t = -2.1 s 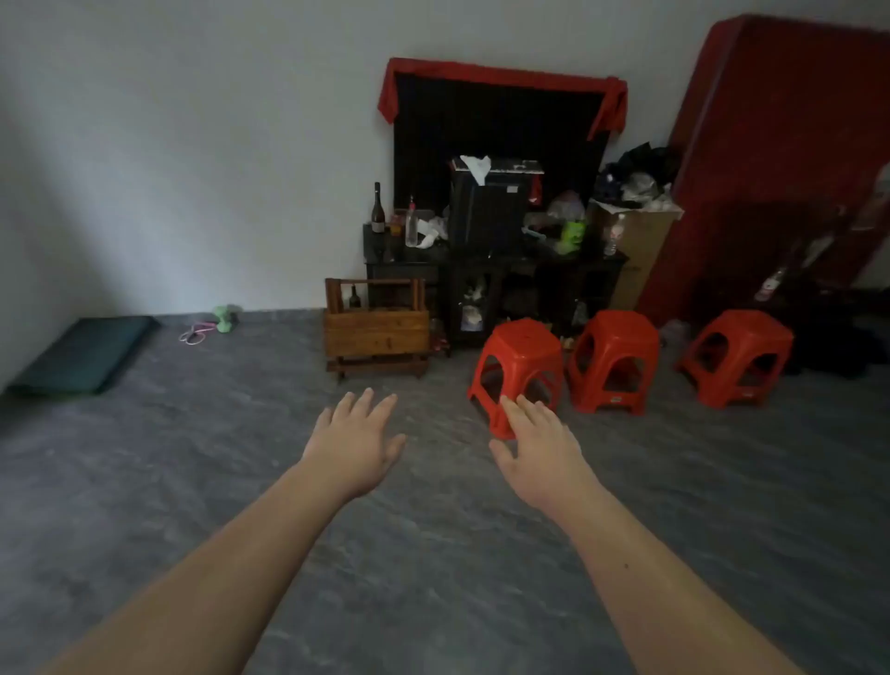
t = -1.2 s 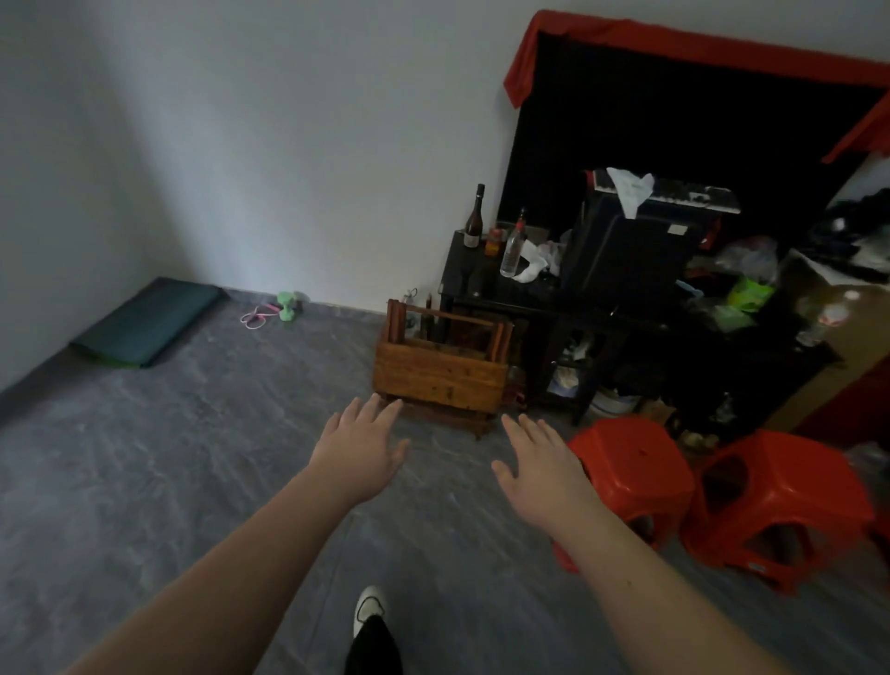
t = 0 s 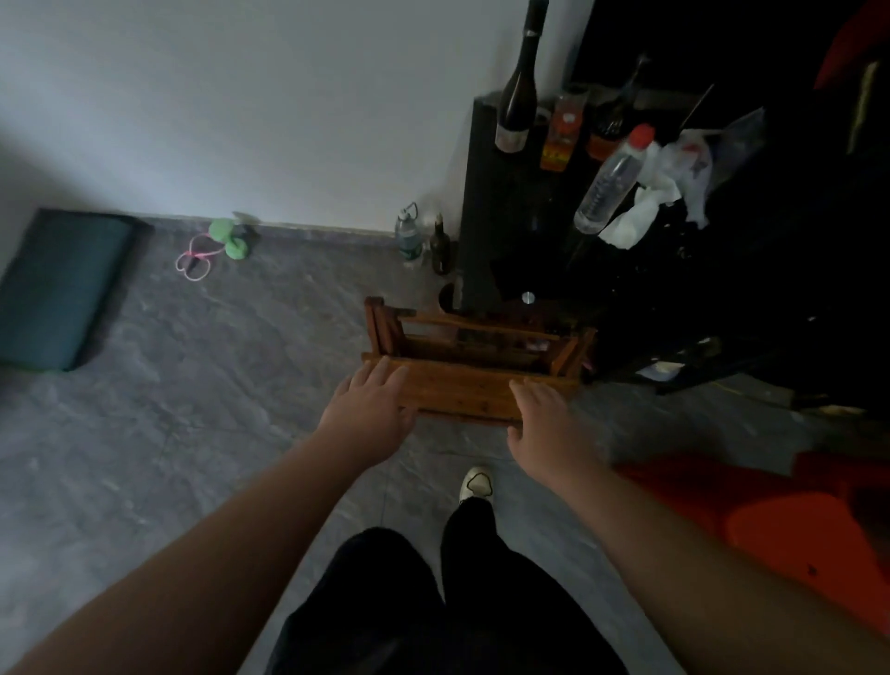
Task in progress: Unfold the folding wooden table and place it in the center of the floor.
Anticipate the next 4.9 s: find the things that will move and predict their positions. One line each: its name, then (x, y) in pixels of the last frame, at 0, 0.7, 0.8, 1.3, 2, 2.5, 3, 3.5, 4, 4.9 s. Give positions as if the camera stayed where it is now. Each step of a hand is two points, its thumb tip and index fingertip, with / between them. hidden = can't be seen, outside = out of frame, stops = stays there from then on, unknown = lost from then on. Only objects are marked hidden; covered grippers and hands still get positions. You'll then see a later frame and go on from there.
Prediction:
folding wooden table: (470, 373) (470, 373) (472, 380) (480, 401) (486, 454) (537, 652) outside outside outside outside
left hand: (417, 399)/(406, 356) (440, 334)/(445, 304) (439, 333)/(446, 308) (437, 371)/(445, 360) (437, 433)/(451, 419) outside outside outside outside unknown
right hand: (508, 420)/(517, 372) (494, 349)/(499, 327) (495, 349)/(500, 328) (493, 381)/(493, 369) (499, 463)/(503, 456) outside outside outside outside unknown

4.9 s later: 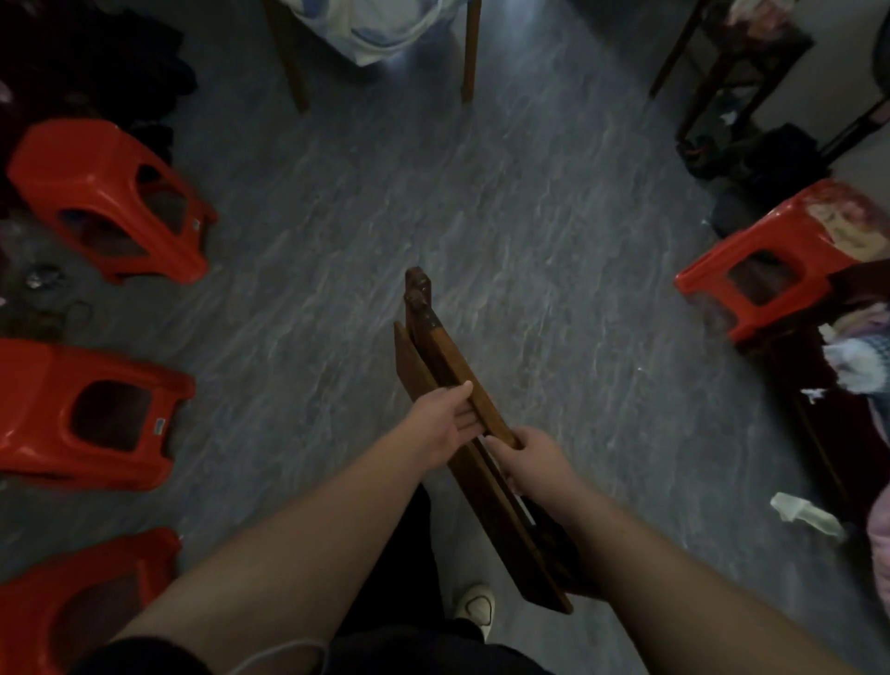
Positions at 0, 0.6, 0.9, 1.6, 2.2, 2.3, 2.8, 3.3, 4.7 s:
folding wooden table: (481, 448) (437, 278) (430, 258) (435, 276) (429, 276) (427, 276) (427, 302) (435, 335) (440, 346)
left hand: (471, 386)/(483, 394) (438, 256)/(444, 257) (427, 243)/(433, 242) (434, 263)/(439, 263) (435, 336)/(431, 322) (437, 343)/(432, 326) (447, 375)/(439, 343) (455, 396)/(435, 365) (425, 390)/(417, 363)
right hand: (483, 440)/(488, 455) (451, 288)/(443, 287) (436, 274)/(429, 278) (444, 290)/(437, 293) (475, 346)/(453, 331) (474, 362)/(450, 346) (460, 379)/(459, 343) (457, 397)/(455, 367) (472, 379)/(472, 350)

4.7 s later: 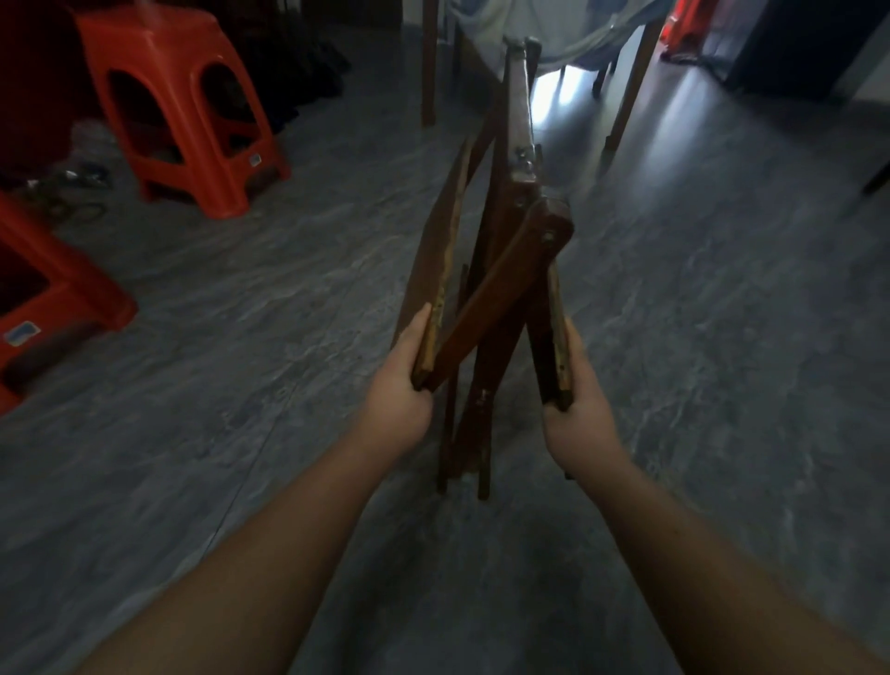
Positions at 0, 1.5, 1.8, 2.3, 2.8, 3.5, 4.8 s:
folding wooden table: (494, 278) (501, 209) (507, 200) (534, 161) (548, 138) (577, 155) (529, 265)
left hand: (426, 380)/(429, 302) (319, 274)/(386, 161) (316, 254)/(393, 148) (321, 177)/(413, 86) (359, 141)/(449, 44) (482, 168)/(555, 81) (492, 379)/(531, 283)
right hand: (546, 395)/(566, 314) (686, 329)/(667, 219) (721, 310)/(680, 199) (812, 254)/(740, 137) (812, 196)/(734, 75) (758, 219)/(698, 109) (574, 394)/(563, 282)

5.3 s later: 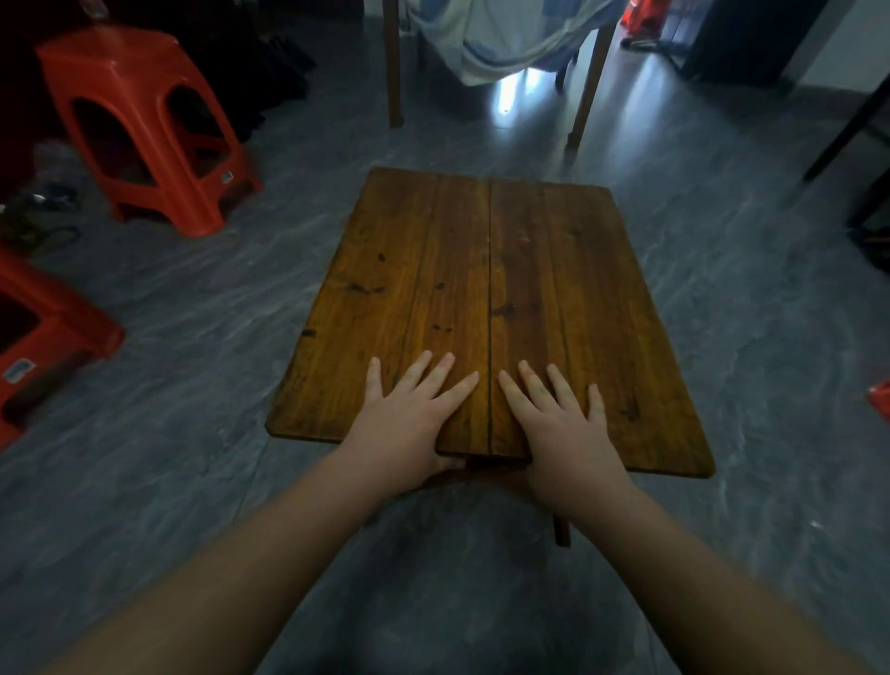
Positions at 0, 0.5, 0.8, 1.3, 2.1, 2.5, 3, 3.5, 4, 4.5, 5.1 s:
left hand: (471, 454)/(478, 361) (485, 468)/(476, 386) (487, 469)/(476, 388) (485, 467)/(475, 390) (471, 467)/(471, 392) (414, 513)/(436, 441) (426, 466)/(456, 375) (409, 473)/(467, 381) (397, 530)/(462, 422) (390, 605)/(441, 487) (420, 498)/(459, 423)
right hand: (519, 447)/(506, 358) (491, 470)/(509, 396) (494, 467)/(510, 407) (495, 468)/(510, 405) (528, 488)/(514, 394) (558, 532)/(534, 441) (550, 501)/(544, 398) (535, 472)/(512, 384) (545, 537)/(514, 424) (503, 626)/(494, 491) (490, 500)/(488, 422)

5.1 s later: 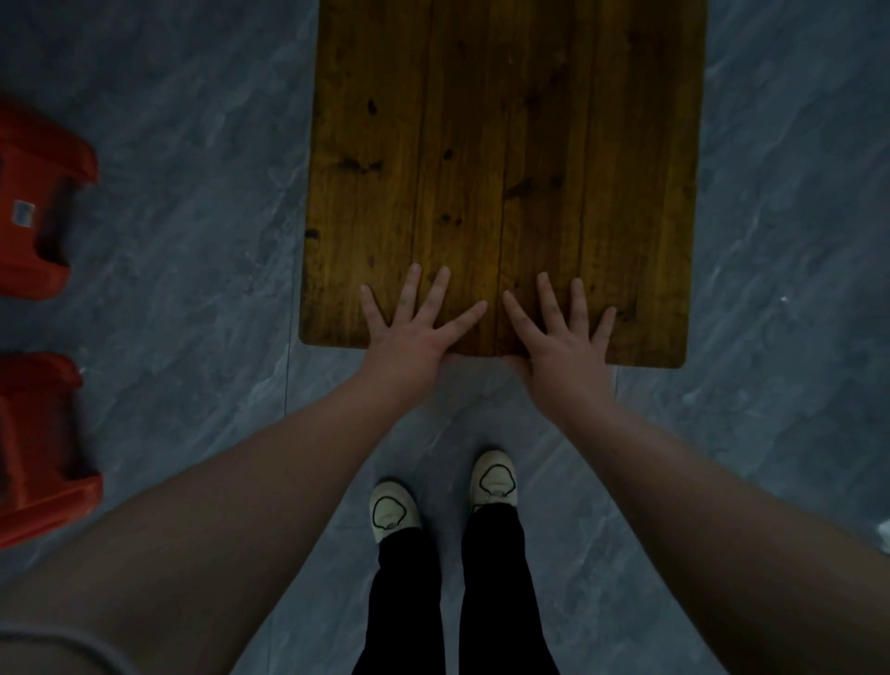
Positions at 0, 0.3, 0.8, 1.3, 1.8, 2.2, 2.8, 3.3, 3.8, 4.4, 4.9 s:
left hand: (453, 350)/(484, 296) (463, 298)/(490, 242) (484, 233)/(500, 180) (483, 236)/(499, 181) (440, 263)/(458, 203) (409, 276)/(415, 200) (476, 133)/(467, 31) (487, 113)/(473, 12) (491, 107)/(476, 6) outside unknown
right hand: (509, 351)/(510, 289) (511, 297)/(514, 235) (518, 238)/(524, 171) (517, 236)/(526, 166) (531, 280)/(531, 214) (545, 289)/(560, 205) (575, 128)/(598, 45) (558, 108)/(582, 26) (560, 105)/(585, 23) outside unknown

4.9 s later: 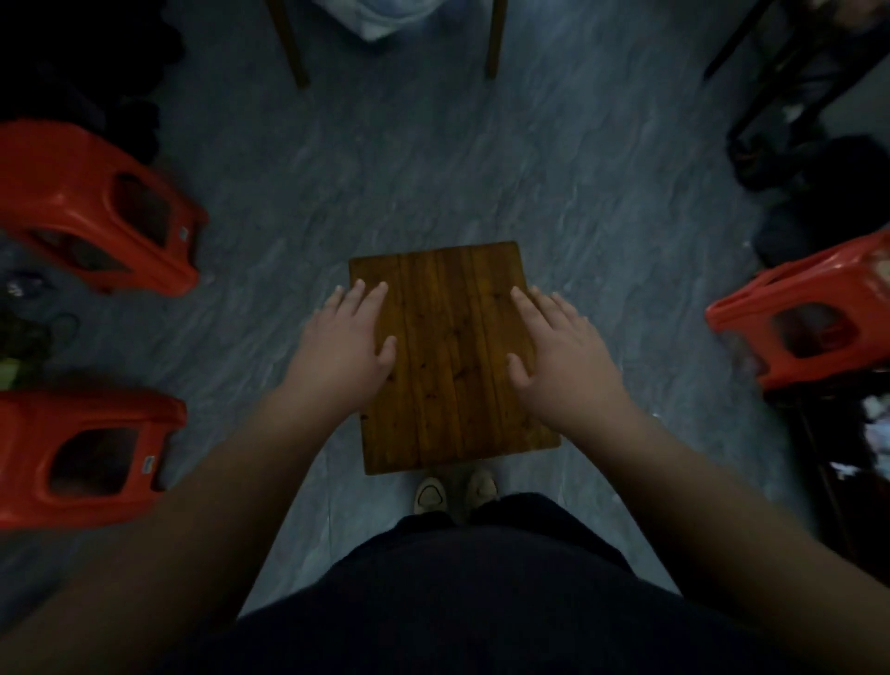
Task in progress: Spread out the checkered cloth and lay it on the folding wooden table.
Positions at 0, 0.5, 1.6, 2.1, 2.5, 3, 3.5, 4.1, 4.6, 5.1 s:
left hand: (394, 333)/(377, 279) (557, 310)/(540, 246) (863, 103)/(850, 45) outside outside outside outside outside outside outside
right hand: (506, 351)/(519, 285) (675, 333)/(684, 276) outside outside outside outside outside outside outside outside

